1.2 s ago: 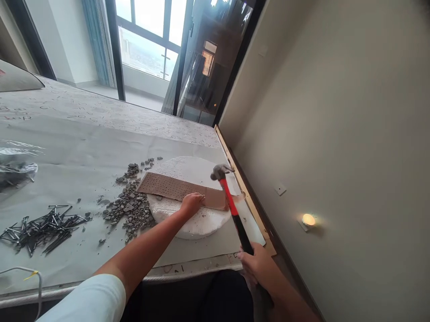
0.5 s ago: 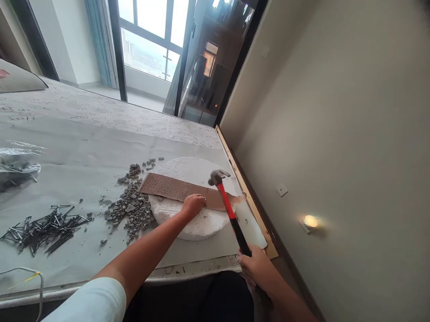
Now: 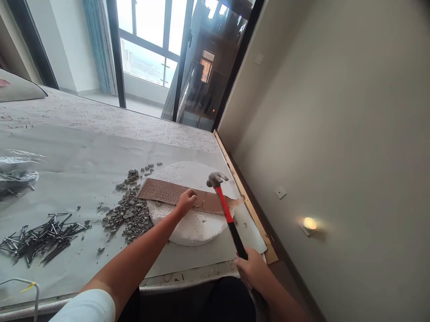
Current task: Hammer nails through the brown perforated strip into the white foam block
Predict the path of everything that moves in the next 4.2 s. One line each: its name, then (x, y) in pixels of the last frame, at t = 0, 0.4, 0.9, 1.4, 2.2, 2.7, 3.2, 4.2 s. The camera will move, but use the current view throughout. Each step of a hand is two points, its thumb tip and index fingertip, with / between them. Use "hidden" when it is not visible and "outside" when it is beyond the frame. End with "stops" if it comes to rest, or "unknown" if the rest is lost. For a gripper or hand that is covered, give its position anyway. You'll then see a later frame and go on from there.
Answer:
claw hammer with red and black handle: (230, 224) (229, 228) (204, 252) (168, 260) (172, 263) stops
left hand: (196, 198)/(197, 198) (192, 197)/(194, 196) (159, 188)/(161, 184) (163, 223)/(167, 221) (175, 232)/(181, 232) (158, 209)/(156, 212) (158, 203)/(155, 207) (189, 225)/(193, 215)
right hand: (233, 263)/(236, 263) (232, 268)/(236, 267) (232, 287)/(230, 286) (192, 274)/(195, 263) (200, 214)/(198, 215) (190, 208)/(189, 208) (202, 207)/(201, 205) (205, 210)/(203, 212)

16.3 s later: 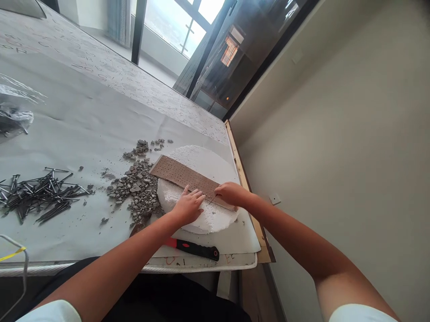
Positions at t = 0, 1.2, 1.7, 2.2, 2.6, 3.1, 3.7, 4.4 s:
left hand: (204, 211)/(208, 199) (208, 203)/(207, 203) (210, 200)/(209, 199) (207, 204)/(207, 204) (207, 204)/(208, 202) (208, 197)/(207, 206) (203, 202)/(203, 204) (200, 203)/(201, 205)
right hand: (218, 195)/(218, 199) (215, 194)/(212, 194) (216, 191)/(213, 192) (215, 194)/(213, 195) (225, 184)/(219, 182) (212, 190)/(208, 188) (214, 198)/(210, 199) (209, 196)/(209, 195)

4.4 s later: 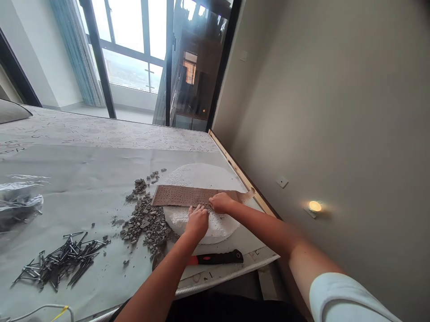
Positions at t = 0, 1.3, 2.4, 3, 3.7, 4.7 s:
small bunch of metal nails: hidden (203, 206) (194, 218) (205, 235) (188, 283) (199, 261)
left hand: (206, 215)/(208, 217) (205, 203)/(209, 212) (198, 220)/(199, 223) (209, 236)/(208, 242) (195, 287)/(195, 292) (204, 268)/(208, 275)
right hand: (213, 206)/(213, 205) (205, 201)/(203, 201) unknown

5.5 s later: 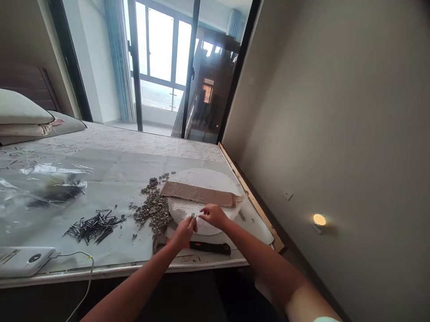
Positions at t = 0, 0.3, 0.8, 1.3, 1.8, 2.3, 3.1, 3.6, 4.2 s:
small bunch of metal nails: (193, 216) (196, 197) (196, 199) (194, 199) (198, 193) (191, 204) (192, 201) (192, 202) (193, 205)
left hand: (197, 217)/(196, 227) (197, 197)/(198, 203) (198, 199)/(198, 204) (196, 196)/(199, 202) (200, 194)/(200, 198) (193, 205)/(191, 206) (195, 200)/(195, 198) stops
right hand: (199, 216)/(199, 214) (205, 198)/(205, 200) (204, 200)/(204, 203) (206, 197)/(206, 197) (201, 197)/(202, 200) (204, 193)/(203, 194) (204, 201)/(203, 202) (205, 198)/(205, 198) (195, 199)/(196, 200)

